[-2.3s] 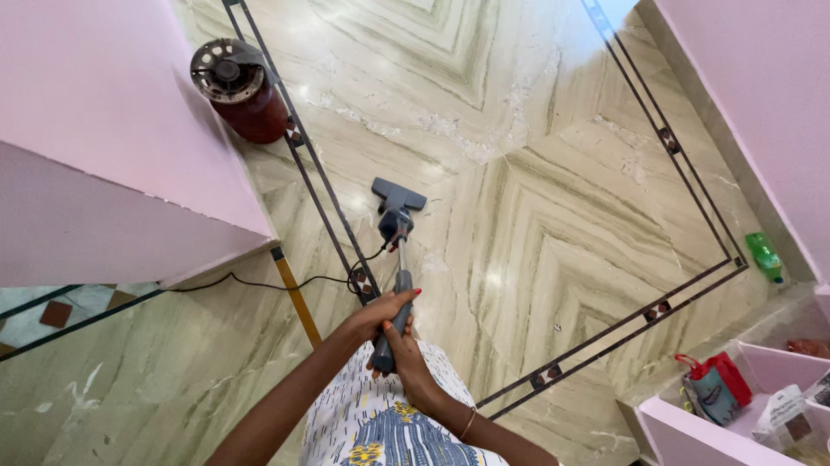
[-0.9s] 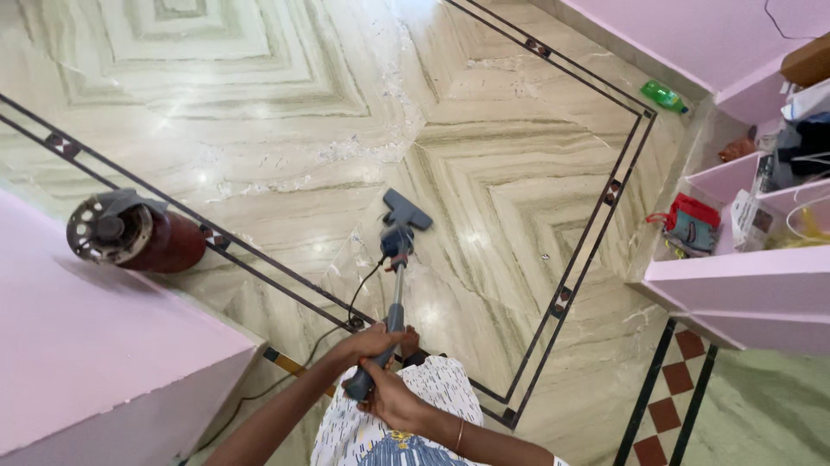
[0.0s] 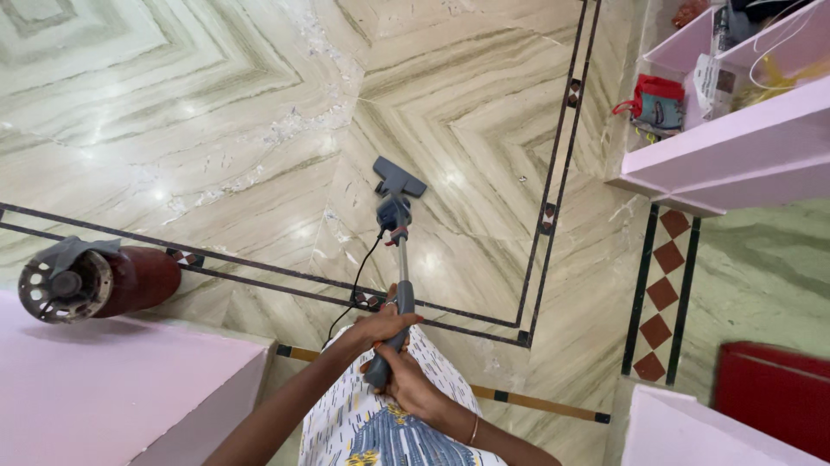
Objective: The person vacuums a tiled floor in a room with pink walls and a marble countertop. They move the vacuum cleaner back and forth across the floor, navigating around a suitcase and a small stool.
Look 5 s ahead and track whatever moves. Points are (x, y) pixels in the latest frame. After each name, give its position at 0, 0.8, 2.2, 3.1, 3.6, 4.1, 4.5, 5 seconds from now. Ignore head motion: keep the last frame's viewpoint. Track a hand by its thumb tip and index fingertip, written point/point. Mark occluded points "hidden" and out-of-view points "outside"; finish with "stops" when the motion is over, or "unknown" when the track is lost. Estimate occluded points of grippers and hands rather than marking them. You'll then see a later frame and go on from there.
grey corded stick vacuum cleaner: (398, 230) (427, 221) (376, 181) (406, 209) (446, 280) (461, 373) (477, 396) (545, 450)
left hand: (423, 316)/(415, 321) (432, 298)/(424, 310) (334, 261)/(325, 266) (331, 250)/(327, 257) (357, 292)/(349, 285) (387, 346)/(382, 337) (421, 346)/(408, 326) (495, 396)/(484, 381)
right hand: (381, 345)/(371, 349) (393, 332)/(389, 333) (278, 266)/(280, 270) (284, 233)/(286, 239) (338, 252)/(333, 253) (377, 300)/(376, 303) (415, 296)/(413, 296) (485, 360)/(482, 351)

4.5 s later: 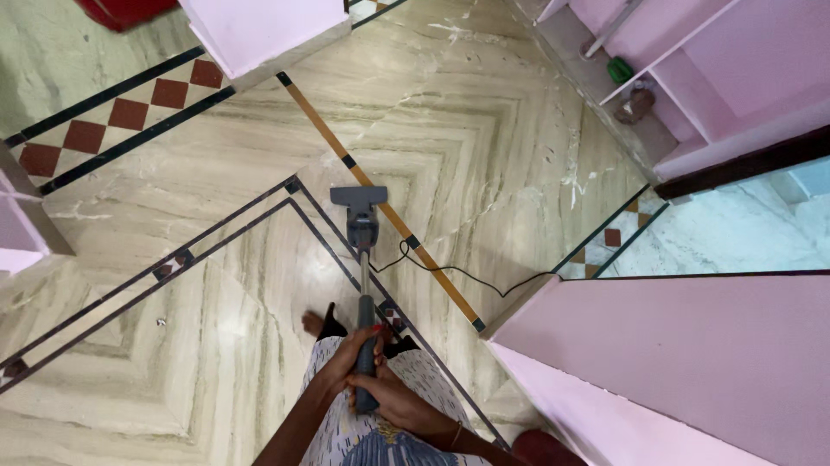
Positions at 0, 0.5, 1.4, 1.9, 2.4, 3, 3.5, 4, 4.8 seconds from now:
grey corded stick vacuum cleaner: (364, 247) (345, 156) (369, 39) (384, 7) outside outside outside outside outside
left hand: (377, 322)/(375, 346) (350, 227)/(350, 242) (383, 100)/(375, 115) (398, 71)/(394, 85) (413, 24)/(412, 39) outside outside outside outside
right hand: (350, 371)/(352, 367) (335, 255)/(332, 262) (357, 119)/(349, 130) (378, 73)/(372, 81) (393, 34)/(388, 43) (399, 2)/(398, 9) outside outside outside

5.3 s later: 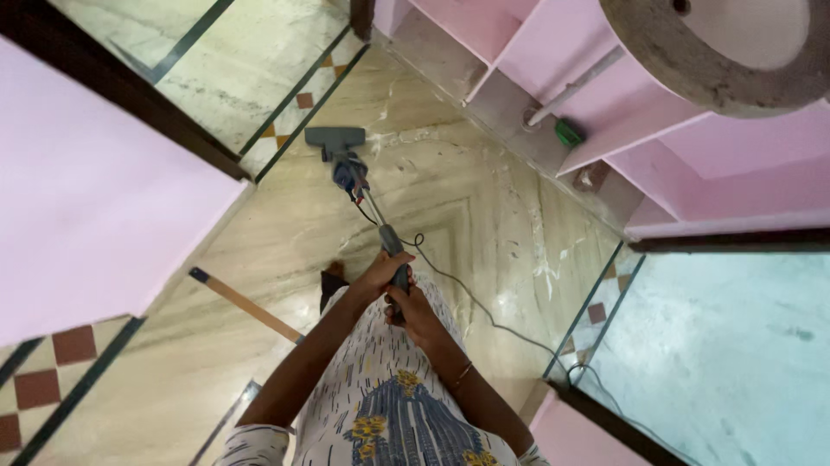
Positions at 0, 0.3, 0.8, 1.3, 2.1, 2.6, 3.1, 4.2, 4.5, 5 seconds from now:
grey corded stick vacuum cleaner: (359, 189) (402, 205) (484, 273) (550, 349) (620, 338) (661, 318) (707, 325) (819, 350) outside outside
left hand: (412, 254)/(405, 255) (425, 290)/(422, 290) (444, 358)/(434, 356) (486, 378)/(480, 371) (579, 360)/(556, 359) (601, 337)/(580, 335) (645, 339)/(624, 335) (766, 354)/(743, 349) (785, 361)/(762, 354) (811, 376)/(785, 367)
right hand: (387, 286)/(388, 291) (392, 314)/(392, 320) (413, 353)/(409, 353) (465, 357)/(458, 355) (566, 361)/(546, 344) (613, 328)/(595, 313) (670, 329)/(651, 310) (767, 343)/(743, 323) (788, 351)/(764, 331) outside/(806, 351)

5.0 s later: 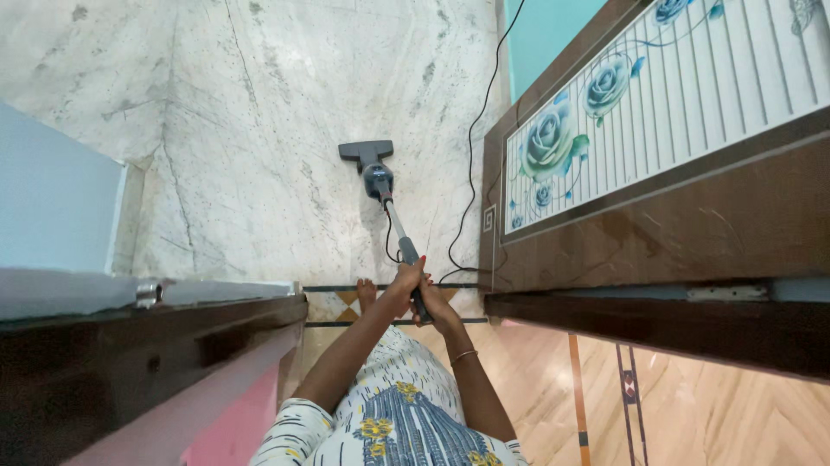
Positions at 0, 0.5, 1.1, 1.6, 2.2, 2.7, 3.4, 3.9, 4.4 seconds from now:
grey corded stick vacuum cleaner: (384, 194) (371, 136) (348, 57) (337, 4) outside outside outside outside outside
left hand: (423, 256)/(420, 268) (406, 190)/(405, 206) (381, 114)/(378, 135) (368, 67)/(367, 92) outside/(356, 19) outside outside outside outside
right hand: (423, 271)/(412, 298) (403, 206)/(395, 233) (373, 123)/(366, 150) (360, 74)/(350, 101) outside/(336, 8) outside outside outside outside

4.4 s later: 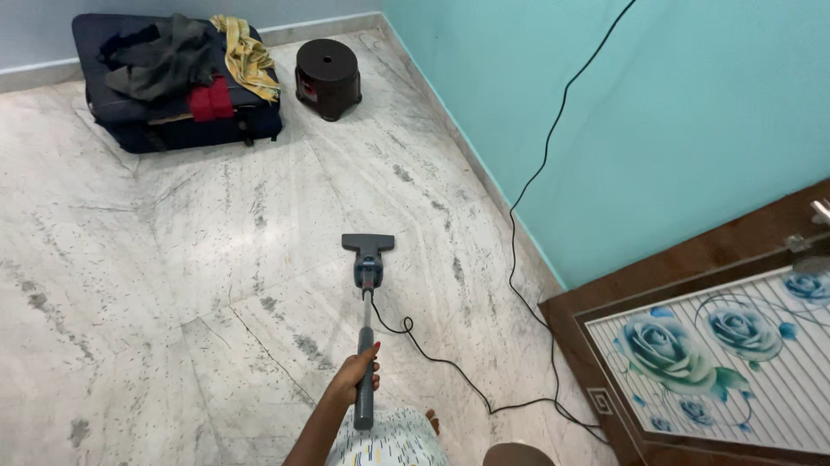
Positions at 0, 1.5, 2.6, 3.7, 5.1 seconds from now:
grey corded stick vacuum cleaner: (368, 286) (363, 296) (362, 286) (376, 218) (316, 197)
left hand: (378, 343)/(376, 357) (385, 339)/(392, 354) (388, 337)/(390, 356) (406, 251)/(406, 272) (330, 239)/(324, 265)
right hand: (578, 458)/(579, 409) (382, 365)/(375, 374) (385, 357)/(379, 370) (406, 260)/(397, 276) (320, 247)/(304, 258)

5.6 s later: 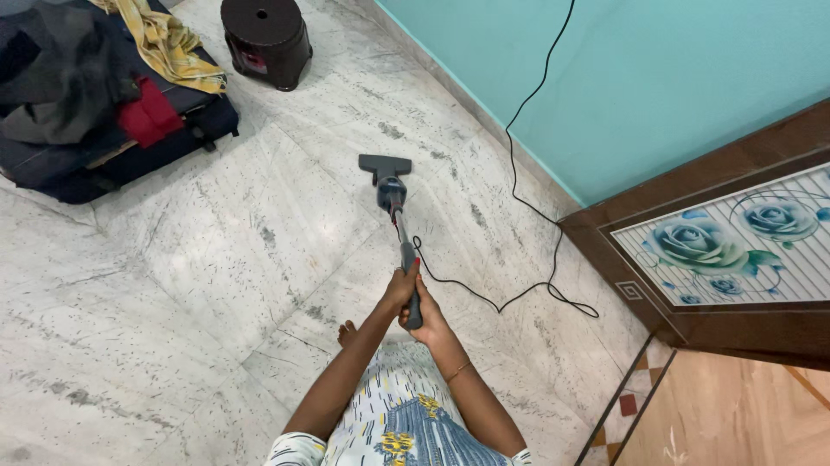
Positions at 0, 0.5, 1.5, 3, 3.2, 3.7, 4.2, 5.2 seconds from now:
grey corded stick vacuum cleaner: (394, 208) (391, 240) (394, 223) (396, 237) (394, 220) (396, 247) (393, 217) (397, 242)
left hand: (417, 258)/(415, 277) (414, 289)/(410, 311) (416, 280)/(413, 302) (415, 285)/(413, 298) (406, 266)/(404, 279) (418, 288)/(417, 306) (415, 263)/(411, 283) (425, 277)/(420, 296)
right hand: (418, 274)/(407, 292) (418, 304)/(402, 324) (416, 295)/(401, 318) (407, 293)/(390, 308) (400, 274)/(386, 288) (410, 302)/(400, 319) (414, 279)/(398, 300) (430, 292)/(414, 311)

